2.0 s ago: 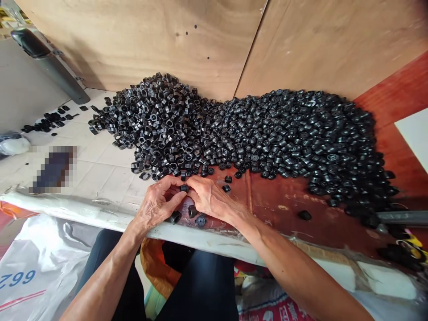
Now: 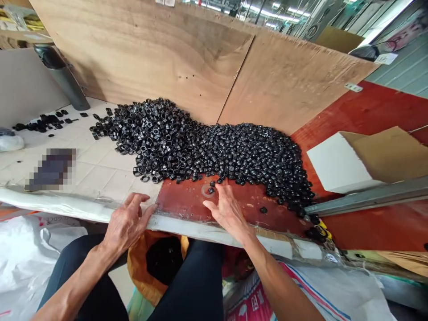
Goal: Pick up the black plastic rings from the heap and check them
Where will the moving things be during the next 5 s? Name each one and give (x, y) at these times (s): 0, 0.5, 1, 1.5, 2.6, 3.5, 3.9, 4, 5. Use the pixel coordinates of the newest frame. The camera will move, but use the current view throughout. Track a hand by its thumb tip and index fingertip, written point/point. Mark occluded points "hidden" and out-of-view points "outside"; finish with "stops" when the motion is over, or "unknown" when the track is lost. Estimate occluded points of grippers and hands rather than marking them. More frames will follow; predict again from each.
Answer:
left hand: (154, 206)/(149, 200) (173, 192)/(165, 178) (167, 199)/(168, 193) (160, 197)/(164, 191) (167, 201)/(169, 194) stops
right hand: (207, 202)/(212, 186) (187, 191)/(188, 180) (180, 196)/(176, 191) (190, 190)/(184, 186) (173, 198)/(170, 194) (174, 195)/(178, 204) (172, 198)/(176, 204) (172, 200)/(178, 205) (176, 196)/(176, 201)

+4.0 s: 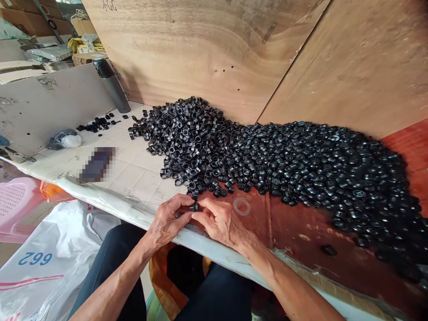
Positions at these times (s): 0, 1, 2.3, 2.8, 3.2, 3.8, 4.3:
black plastic ring: (195, 207) (194, 207) (193, 208) (198, 217) (199, 224) stops
left hand: (192, 212)/(193, 204) (193, 211)/(195, 203) (192, 213)/(193, 207) (192, 216)/(198, 218) (192, 207)/(184, 210) (190, 211)/(194, 205) (192, 213)/(193, 203)
right hand: (197, 211)/(204, 218) (202, 208)/(201, 213) (201, 210)/(197, 211) (197, 211)/(202, 221) (219, 198)/(217, 195) (204, 210)/(202, 205) (199, 211)/(198, 206)

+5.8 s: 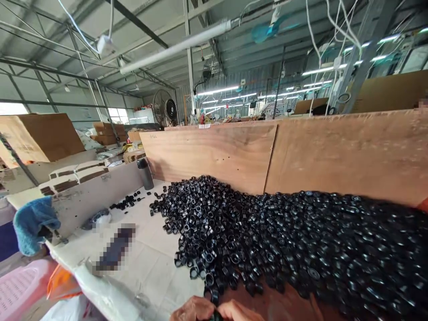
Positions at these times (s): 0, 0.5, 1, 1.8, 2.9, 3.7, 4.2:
black plastic ring: hidden hidden (221, 312) (217, 308) outside stops
black plastic ring: hidden hidden hidden hidden (215, 293) (222, 311) (219, 310)

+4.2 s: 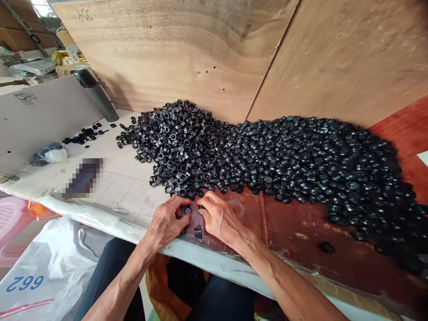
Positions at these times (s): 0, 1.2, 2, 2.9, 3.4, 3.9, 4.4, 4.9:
right hand: (205, 209)/(197, 209) (197, 208)/(197, 202) (196, 207)/(190, 200) (193, 206)/(193, 208) (196, 208)/(190, 208) (197, 204)/(194, 212) (193, 209)/(196, 216) (198, 204)/(196, 210)

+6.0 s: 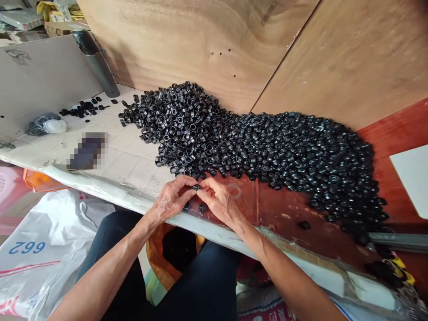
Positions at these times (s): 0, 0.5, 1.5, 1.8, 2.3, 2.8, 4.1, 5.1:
left hand: (194, 191)/(197, 186) (184, 228)/(190, 230) (181, 193)/(184, 184) (179, 191)/(184, 183) (184, 192)/(188, 184) (183, 194)/(181, 186) stops
right hand: (200, 191)/(200, 191) (191, 234)/(190, 234) (203, 182)/(198, 177) (199, 182)/(195, 179) (190, 190)/(187, 187) (189, 189)/(186, 187) (188, 190)/(188, 192) (189, 190)/(186, 191)

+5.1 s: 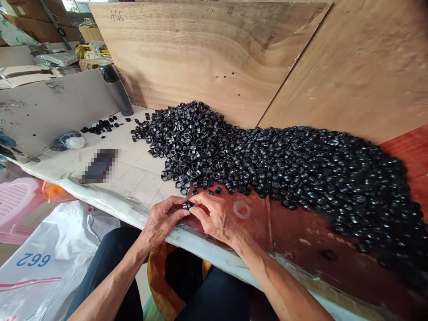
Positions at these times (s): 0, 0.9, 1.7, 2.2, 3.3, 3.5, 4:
black plastic ring: (187, 205) (193, 207) (206, 233) stops
left hand: (187, 211)/(187, 204) (188, 213)/(188, 207) (196, 214)/(188, 217) (194, 208)/(197, 203) (189, 209)/(191, 200) stops
right hand: (194, 207)/(192, 207) (192, 204)/(194, 212) (216, 197)/(212, 194) (213, 200)/(203, 193) (194, 207)/(193, 199) (193, 206)/(191, 200) (196, 206)/(192, 203)

